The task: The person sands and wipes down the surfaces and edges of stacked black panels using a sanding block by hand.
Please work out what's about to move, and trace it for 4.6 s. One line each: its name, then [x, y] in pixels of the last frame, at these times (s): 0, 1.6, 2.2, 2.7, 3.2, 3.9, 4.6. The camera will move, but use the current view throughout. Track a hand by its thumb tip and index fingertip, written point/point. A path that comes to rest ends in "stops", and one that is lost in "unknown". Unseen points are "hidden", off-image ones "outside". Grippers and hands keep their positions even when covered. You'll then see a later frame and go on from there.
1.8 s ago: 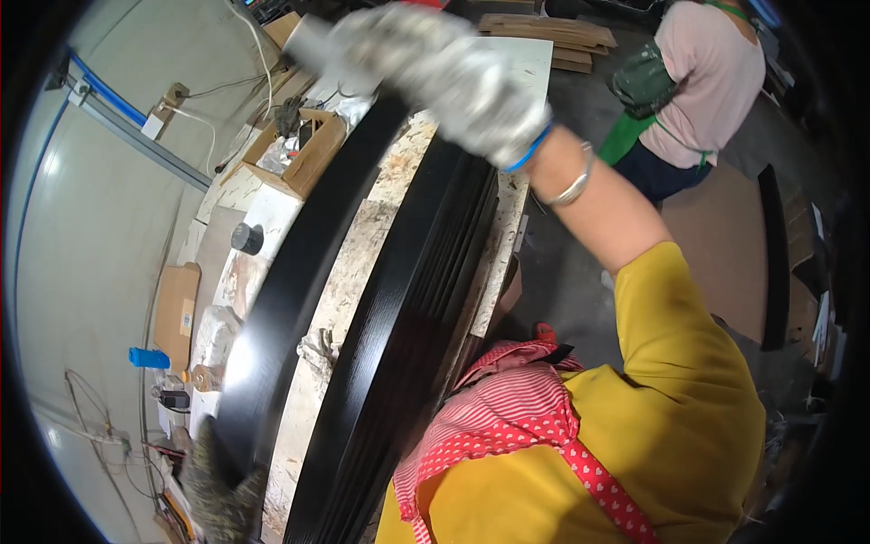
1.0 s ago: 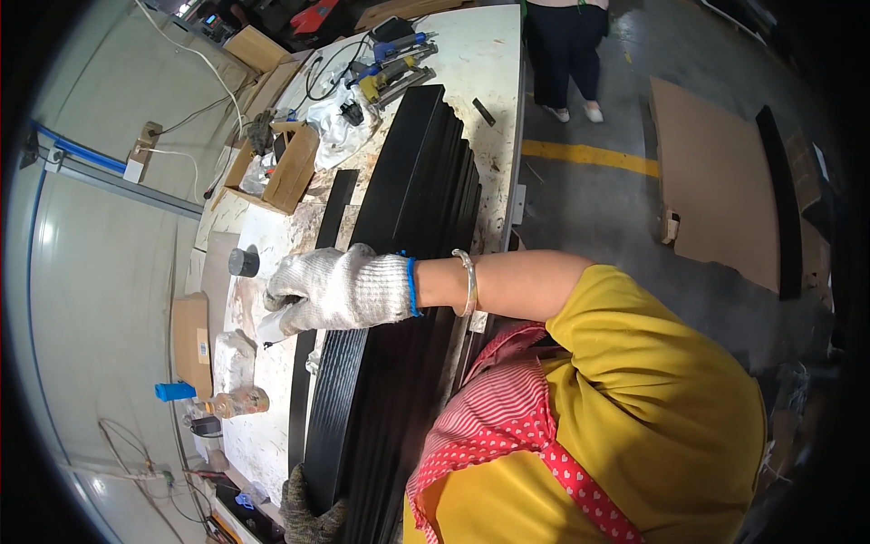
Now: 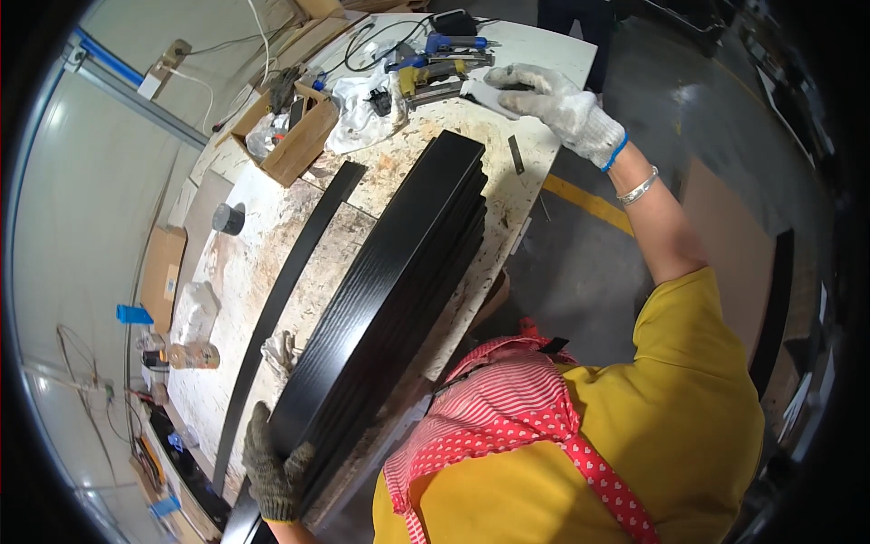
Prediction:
white sanding block: [487, 94] [379, 340] [482, 195] [397, 287] [336, 385] [282, 468] [276, 484]
long black wood-grain panel: [345, 310] [349, 281] [306, 331] stops
left hand: [313, 447]/[259, 409] [309, 432]/[261, 400] [313, 422]/[264, 389] [313, 421]/[264, 390] [274, 499]/[225, 470] [271, 495]/[234, 473] [257, 527]/[223, 505]
right hand: [500, 95]/[489, 82] [400, 338]/[405, 320] [483, 226]/[491, 190] [404, 318]/[389, 295] [353, 401]/[341, 382] [311, 474]/[284, 469] [284, 492]/[280, 481]

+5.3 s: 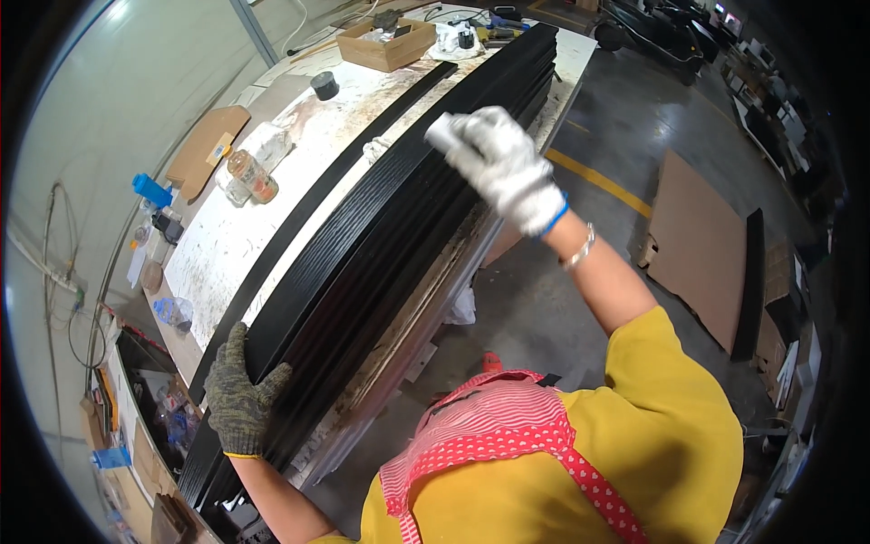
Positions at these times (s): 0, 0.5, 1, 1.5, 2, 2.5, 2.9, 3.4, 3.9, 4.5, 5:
white sanding block: [444, 133] [448, 144] [319, 302] [260, 392] [224, 428] [202, 489] [192, 496] [214, 459] [235, 405] [359, 246] [457, 53]
long black wood-grain panel: [333, 242] [333, 242] [333, 242] [333, 242] [333, 242] [230, 398] [208, 433] [250, 363] [303, 284] [330, 250] [290, 280]
left hand: [281, 370]/[237, 328] [283, 366]/[238, 322] [287, 361]/[232, 316] [244, 446]/[196, 403] [223, 474]/[178, 435] [222, 490]/[181, 460] [225, 487]/[185, 460] [220, 495]/[181, 464] [212, 498]/[176, 470] [265, 416]/[217, 371] [264, 416]/[215, 388]
right hand: [450, 164]/[447, 136] [447, 163]/[450, 145] [349, 311]/[326, 284] [286, 383]/[272, 373] [249, 430]/[234, 428] [222, 491]/[204, 484] [204, 497]/[198, 491] [225, 464]/[222, 456] [235, 418]/[256, 397] [371, 253]/[360, 244] [479, 55]/[468, 48]

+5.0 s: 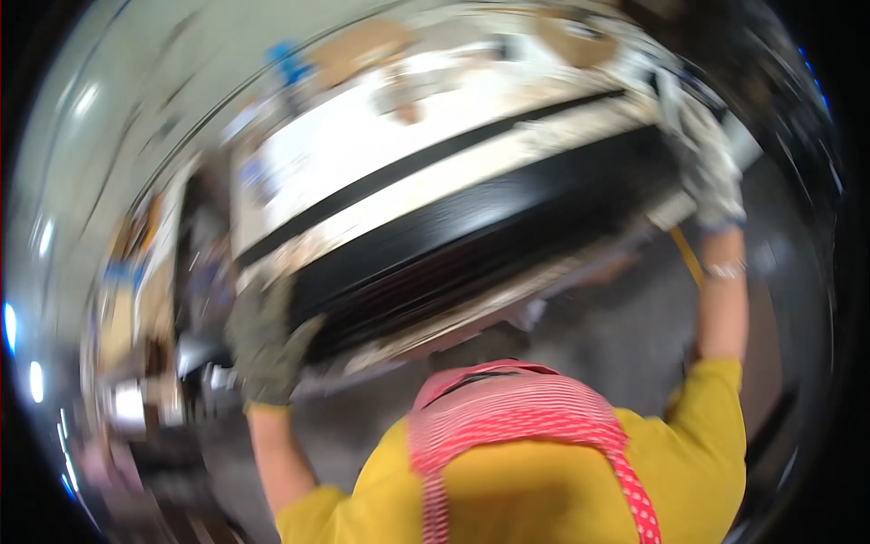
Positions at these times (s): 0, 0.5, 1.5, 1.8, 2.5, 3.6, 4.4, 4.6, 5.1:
white sanding block: [669, 98] [162, 324] [173, 328] [176, 329] [269, 278] hidden hidden hidden [721, 105]
long black wood-grain panel: [462, 218] [446, 209] [514, 185] stops
left hand: [318, 321]/[283, 269] [324, 323]/[289, 281] [306, 314]/[290, 283] [310, 332]/[285, 302] [287, 332]/[270, 317] [467, 240]/[434, 164] [541, 214]/[512, 154] [527, 217]/[512, 160] [487, 239]/[478, 170]
right hand: [688, 113]/[678, 98] [170, 328]/[172, 305] [176, 338]/[179, 327] [174, 329]/[181, 313] [270, 285]/[279, 264] [543, 155]/[545, 147] [650, 123]/[649, 124] [691, 110]/[689, 113] [725, 103]/[722, 102]

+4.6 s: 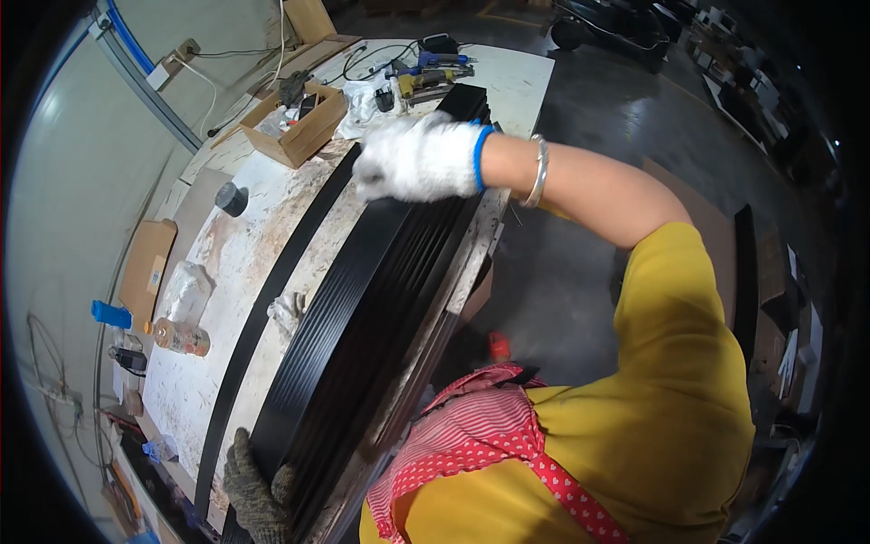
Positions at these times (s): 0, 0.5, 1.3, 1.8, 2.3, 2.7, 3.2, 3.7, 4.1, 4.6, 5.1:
white sanding block: hidden [445, 91] [418, 81] [421, 90] [414, 81] [414, 60] [353, 119] [427, 39] [471, 80] [501, 85] [475, 105]
long black wood-grain panel: [319, 326] [319, 326] [337, 351] [339, 334] [338, 324] [324, 318] [330, 351] [332, 334] [335, 327] [329, 335] [325, 327]
left hand: [283, 466]/[240, 433] [278, 488]/[233, 446] [320, 426]/[264, 384] [327, 413]/[279, 378] [314, 409]/[277, 374] [276, 408]/[261, 384] [283, 408]/[265, 392] [347, 413]/[267, 361] [331, 427]/[265, 389] [327, 431]/[262, 394] [324, 428]/[262, 389]
right hand: [368, 189]/[378, 180] [447, 85]/[447, 81] [449, 75]/[428, 67] [445, 83]/[424, 78] [438, 73]/[419, 68] [437, 51]/[418, 48] [375, 103]/[359, 101] [441, 52]/[427, 32] [479, 80]/[466, 72] [519, 93]/[507, 82] [490, 131]/[479, 104]

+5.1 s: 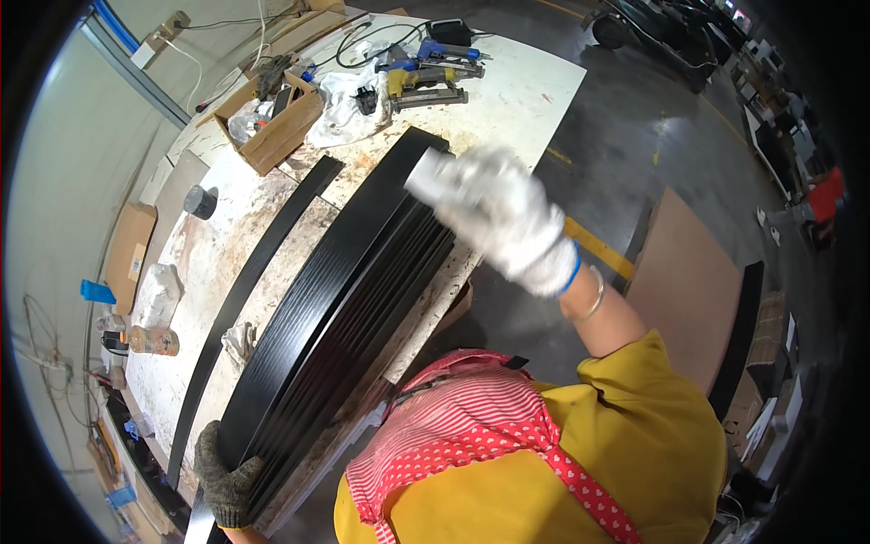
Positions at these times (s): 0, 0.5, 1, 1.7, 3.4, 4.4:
white sanding block: [430, 175] [375, 218] [366, 268] [249, 472] [481, 139] [374, 100]
long black wood-grain panel: [292, 326] [274, 355] [369, 207] stops
left hand: [259, 466]/[210, 427] [259, 458]/[211, 422] [262, 444]/[213, 411] [237, 494]/[192, 467] [340, 103]/[330, 106] [325, 96]/[328, 102]
right hand: [448, 212]/[431, 180] [394, 253]/[388, 246] [381, 301]/[359, 280] [271, 465]/[245, 460] [502, 140]/[486, 139] [390, 111]/[377, 93]

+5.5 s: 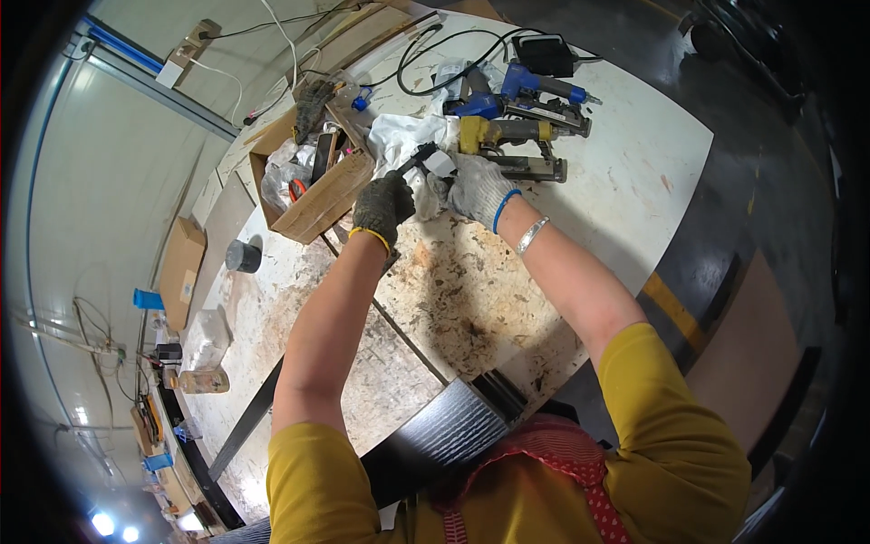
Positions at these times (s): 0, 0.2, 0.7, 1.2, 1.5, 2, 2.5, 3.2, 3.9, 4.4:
white sanding block: [439, 163] [440, 166] [444, 148] [439, 151] [433, 148] [489, 168] [480, 329] [560, 390] [382, 500] [326, 528]
long black wood-grain panel: [391, 460] [391, 460] [391, 460] [391, 460] [391, 460] [391, 460] [346, 488] [342, 466] [300, 479] [300, 479]
left hand: [394, 170]/[397, 180] [393, 170]/[396, 178] [392, 162]/[393, 175] [400, 157]/[396, 162] [408, 164]/[400, 168] [367, 155]/[356, 143] [362, 521]/[305, 470] [348, 494]/[304, 461] [281, 529]/[247, 502] [282, 524]/[248, 499]
right hand: [459, 185]/[452, 158] [460, 186]/[451, 162] [446, 144]/[447, 150] [437, 161]/[449, 157] [432, 150]/[440, 138] [508, 175]/[493, 160] [530, 341]/[506, 337] [567, 418]/[579, 383] [398, 514]/[390, 512] [347, 540]/[336, 529]

